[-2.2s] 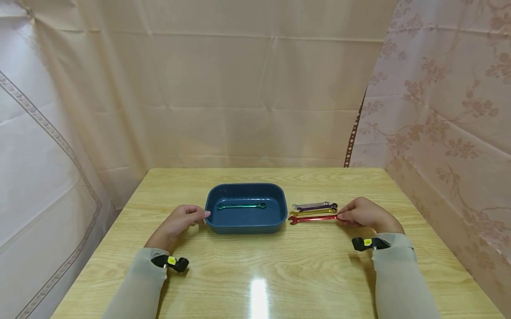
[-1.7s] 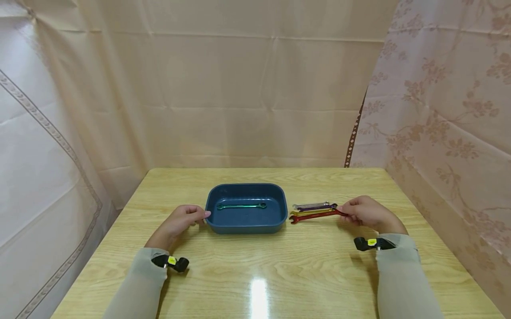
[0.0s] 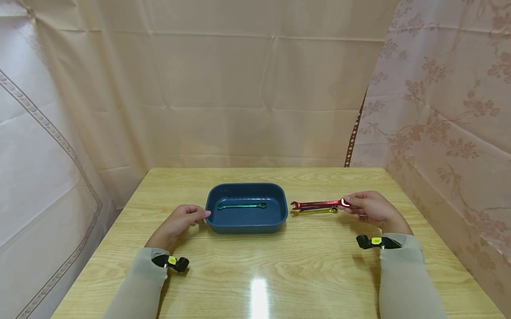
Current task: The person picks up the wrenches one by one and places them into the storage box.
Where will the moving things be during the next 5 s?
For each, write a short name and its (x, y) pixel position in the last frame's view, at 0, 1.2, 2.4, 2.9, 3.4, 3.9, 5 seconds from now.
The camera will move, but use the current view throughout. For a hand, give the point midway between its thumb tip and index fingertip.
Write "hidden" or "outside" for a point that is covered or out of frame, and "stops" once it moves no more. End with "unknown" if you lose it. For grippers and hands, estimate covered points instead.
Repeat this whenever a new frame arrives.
red wrench: (320, 204) (316, 198) (300, 195) (293, 194) (285, 194) (280, 196) (269, 200)
left hand: (208, 215) (209, 215) (209, 206) stops
right hand: (344, 199) (339, 193) (324, 189) (317, 188) (308, 187) (301, 188) (289, 191)

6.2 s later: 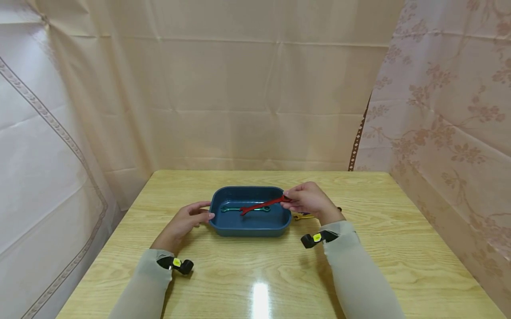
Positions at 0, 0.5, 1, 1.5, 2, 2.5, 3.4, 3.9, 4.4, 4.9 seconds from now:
red wrench: (266, 205) (263, 206) (261, 208) (259, 208) (247, 218) stops
right hand: (285, 195) (281, 196) (278, 198) (278, 197) (274, 198) (273, 197) (274, 198) (282, 194) (292, 193) (303, 189)

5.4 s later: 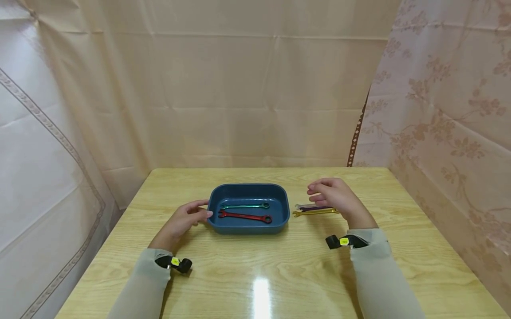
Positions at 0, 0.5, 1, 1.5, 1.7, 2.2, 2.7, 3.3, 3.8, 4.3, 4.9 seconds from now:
right hand: (310, 186) (322, 186) (330, 191) (334, 192) (335, 193) (337, 199) (337, 208) (338, 213) stops

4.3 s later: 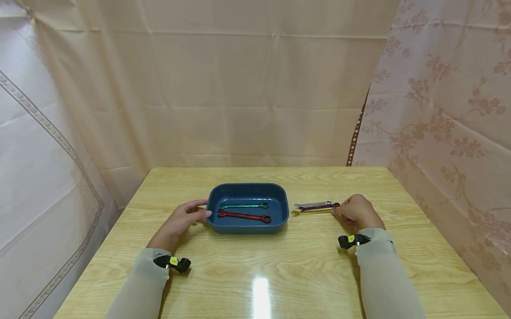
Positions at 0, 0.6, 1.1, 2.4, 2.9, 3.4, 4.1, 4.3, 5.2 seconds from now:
gold wrench: (315, 212) (316, 212) (315, 213) (312, 204) (313, 202) (313, 201) (312, 193) (311, 191) (297, 183)
right hand: (337, 215) (337, 215) (339, 217) (333, 206) (334, 201) (335, 201) (334, 195) (334, 193) (322, 185)

